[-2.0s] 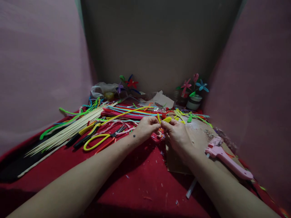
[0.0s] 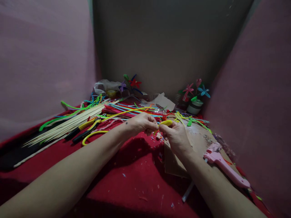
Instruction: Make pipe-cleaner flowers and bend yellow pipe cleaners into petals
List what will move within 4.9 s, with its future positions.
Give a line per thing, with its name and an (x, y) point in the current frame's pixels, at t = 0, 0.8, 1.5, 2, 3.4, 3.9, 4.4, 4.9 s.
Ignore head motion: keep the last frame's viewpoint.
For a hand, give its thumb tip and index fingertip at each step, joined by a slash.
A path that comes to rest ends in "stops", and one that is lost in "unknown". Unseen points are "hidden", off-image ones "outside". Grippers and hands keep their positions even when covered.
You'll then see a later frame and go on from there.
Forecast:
yellow pipe cleaner petal: (166, 123) (167, 122) (164, 122) (164, 121) (179, 126) (179, 126) hidden hidden
yellow pipe cleaner: (127, 112) (127, 112) (127, 112) (127, 112) (127, 112) (134, 110) (164, 121) (155, 123)
left hand: (159, 128)/(156, 131) (162, 125)/(160, 131) (159, 125)/(157, 132) (161, 125)/(158, 133) (172, 118)/(169, 121) (130, 111)/(129, 112) (154, 120)/(153, 121) (158, 117)/(157, 122)
right hand: (160, 126)/(161, 128) (162, 125)/(165, 127) (165, 118)/(166, 125) (165, 117)/(166, 126) (155, 129)/(153, 135) (153, 133)/(152, 140) (165, 117)/(160, 123) (162, 121)/(162, 127)

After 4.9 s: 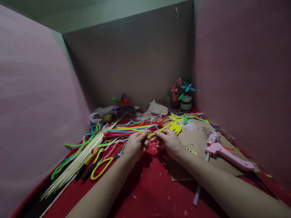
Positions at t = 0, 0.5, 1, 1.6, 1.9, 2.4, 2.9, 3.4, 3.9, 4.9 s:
yellow pipe cleaner: (152, 134) (152, 140) (149, 136) (145, 130) (145, 131) (143, 130) (143, 131) (142, 134) (147, 136) (150, 137)
left hand: (149, 130)/(152, 134) (155, 138)/(153, 139) (158, 140)/(158, 140) (150, 132)/(149, 135) (150, 133)/(149, 137) (149, 133)/(148, 137) (149, 133)/(146, 136) (144, 129)/(139, 132) (147, 131)/(143, 136) (150, 140)/(152, 143)
right hand: (154, 132)/(156, 137) (150, 139)/(152, 143) (154, 151)/(153, 153) (151, 139)/(149, 142) (149, 141)/(150, 144) (148, 138)/(148, 147) (148, 138)/(148, 147) (146, 145)/(150, 149) (147, 142)/(149, 146) (151, 142)/(153, 145)

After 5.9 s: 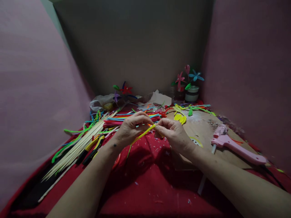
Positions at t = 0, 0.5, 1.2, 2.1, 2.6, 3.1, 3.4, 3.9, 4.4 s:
yellow pipe cleaner: (148, 130) (152, 123) (153, 124) (157, 134) (155, 135) (154, 136) (156, 130) stops
left hand: (152, 126)/(154, 126) (156, 127)/(151, 132) (154, 130)/(150, 133) (155, 131)/(153, 133) (152, 134)/(150, 136) (154, 136)/(151, 136) (153, 132)/(151, 136) (155, 125)/(153, 129) (155, 125)/(155, 128)
right hand: (154, 127)/(156, 132) (155, 131)/(156, 136) (156, 126)/(150, 122) (153, 131)/(154, 135) (153, 133)/(154, 138) (153, 139)/(155, 143) (152, 132)/(156, 136) (155, 131)/(157, 133) (157, 133)/(159, 136)

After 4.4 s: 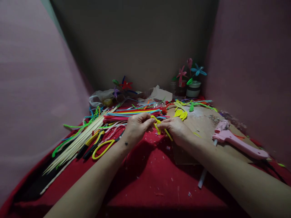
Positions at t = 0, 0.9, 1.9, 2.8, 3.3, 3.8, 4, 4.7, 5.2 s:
yellow pipe cleaner: (157, 124) (159, 123) (164, 119) (161, 122) (159, 117) (154, 114) (155, 114) (156, 115) (158, 118)
left hand: (156, 120)/(156, 123) (161, 128)/(153, 136) (163, 125)/(162, 126) (163, 131)/(161, 130) (159, 122)/(156, 124) (154, 121)/(151, 122) (155, 122)/(153, 122) (156, 121)/(154, 120) (160, 123)/(158, 121)
right hand: (158, 128)/(160, 131) (157, 126)/(158, 126) (163, 119)/(165, 118) (159, 118)/(160, 120) (158, 118)/(158, 122) (158, 116)/(158, 120) (160, 113)/(161, 116) (157, 118)/(157, 127) (158, 113)/(159, 119)

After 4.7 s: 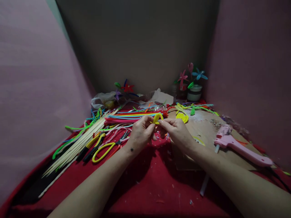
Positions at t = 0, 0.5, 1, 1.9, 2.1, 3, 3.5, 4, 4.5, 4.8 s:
yellow pipe cleaner: (157, 119) (160, 121) (164, 123) (156, 128) (156, 127) (153, 126) (154, 126) (155, 125) (156, 130) (156, 130)
left hand: (157, 125)/(156, 123) (162, 127)/(159, 124) (166, 131)/(162, 131) (156, 121)/(156, 124) (158, 125)/(157, 126) (157, 123)/(153, 129) (158, 123)/(154, 130) (158, 126)/(155, 133) (157, 124)/(155, 129) (157, 125)/(156, 128)
right hand: (158, 122)/(158, 131) (160, 117)/(160, 122) (164, 117)/(165, 122) (153, 129)/(154, 134) (153, 130)/(155, 137) (154, 129)/(156, 133) (158, 131)/(157, 138) (158, 130)/(158, 136) (156, 130)/(155, 134) (154, 132)/(155, 135)

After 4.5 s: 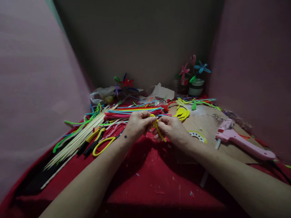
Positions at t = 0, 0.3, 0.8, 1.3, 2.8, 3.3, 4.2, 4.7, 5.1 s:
yellow pipe cleaner: (156, 124) (157, 124) (156, 127) (156, 130) (160, 118) (159, 120) (159, 116) stops
left hand: (158, 118)/(155, 123) (158, 119)/(156, 122) (158, 122)/(157, 125) (157, 122)/(155, 125) (157, 120)/(156, 125) (158, 122)/(158, 123) (158, 117)/(159, 119) (163, 121)/(159, 119) (159, 122)/(157, 123)
right hand: (156, 124)/(155, 128) (154, 126)/(155, 129) (153, 129)/(156, 131) (154, 132)/(158, 135) (157, 120)/(164, 124) (157, 126)/(162, 127) (158, 119)/(160, 121) (160, 119)/(161, 119) (162, 117)/(163, 119)

